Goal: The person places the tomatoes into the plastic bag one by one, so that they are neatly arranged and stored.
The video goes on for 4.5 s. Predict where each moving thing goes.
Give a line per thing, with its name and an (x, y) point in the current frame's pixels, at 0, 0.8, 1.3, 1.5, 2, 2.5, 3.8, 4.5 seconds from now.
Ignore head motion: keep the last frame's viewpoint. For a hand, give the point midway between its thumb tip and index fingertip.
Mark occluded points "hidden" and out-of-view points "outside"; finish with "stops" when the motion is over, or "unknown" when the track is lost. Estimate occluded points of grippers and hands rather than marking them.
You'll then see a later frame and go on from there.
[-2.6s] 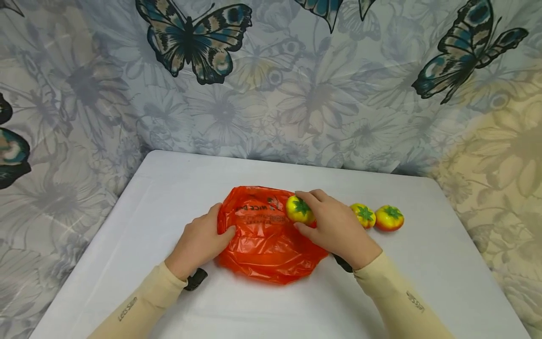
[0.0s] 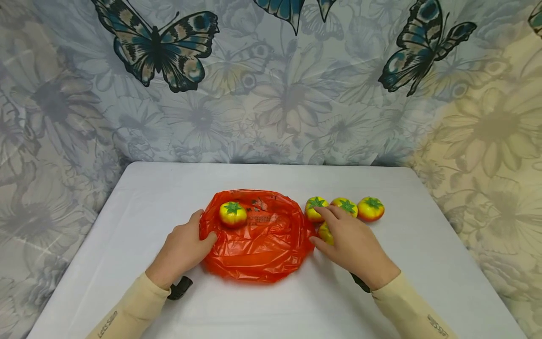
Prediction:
yellow-red tomato: (330, 234) (331, 234) (331, 235) (333, 234) (321, 216) (285, 207) (259, 211) (259, 211)
right hand: (321, 226) (334, 235) (334, 236) (335, 236) (324, 219) (287, 209) (261, 210) (261, 212)

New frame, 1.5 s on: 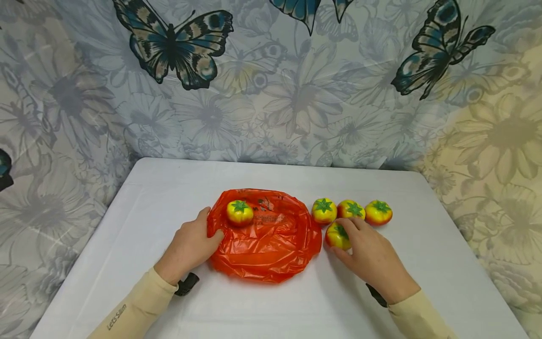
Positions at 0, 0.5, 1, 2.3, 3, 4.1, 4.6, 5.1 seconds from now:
yellow-red tomato: (340, 236) (329, 218) (292, 207) (266, 210) stops
right hand: (343, 238) (332, 221) (295, 210) (269, 210) (268, 211) (379, 208) (383, 210) (382, 212)

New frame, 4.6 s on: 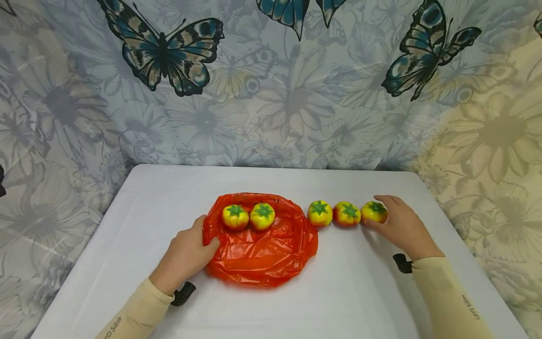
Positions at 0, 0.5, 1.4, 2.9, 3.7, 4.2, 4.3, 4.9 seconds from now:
yellow-red tomato: (374, 214) (374, 214) (376, 206) (243, 236) (232, 245) stops
right hand: (378, 211) (377, 212) (378, 205) (244, 236) (234, 246) (234, 249) stops

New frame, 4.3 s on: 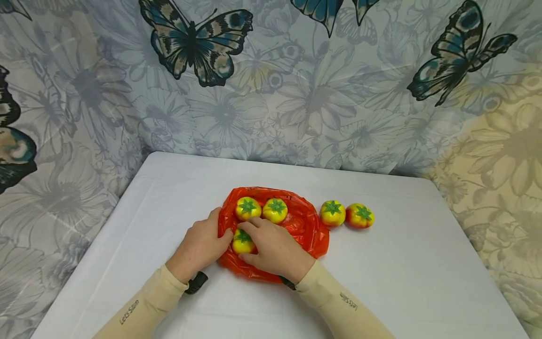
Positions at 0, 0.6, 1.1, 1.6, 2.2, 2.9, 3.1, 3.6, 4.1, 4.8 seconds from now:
yellow-red tomato: (360, 217) (360, 217) (360, 217) (360, 217) (361, 216) (363, 215) (367, 215) (355, 208) (314, 212) (285, 229)
right hand: (246, 242) (246, 243) (258, 240) (344, 218) (363, 215) (367, 215) (370, 214) (356, 209) (315, 213) (286, 233)

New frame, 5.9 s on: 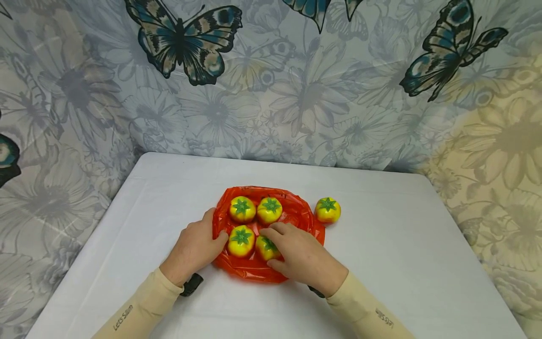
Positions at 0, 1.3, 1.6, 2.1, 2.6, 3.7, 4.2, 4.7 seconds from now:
yellow-red tomato: (328, 210) (328, 210) (328, 210) (328, 210) (329, 209) (331, 206) (322, 206) (301, 215)
right hand: (270, 250) (273, 248) (291, 225) (324, 203) (331, 203) (331, 204) (321, 204) (300, 214)

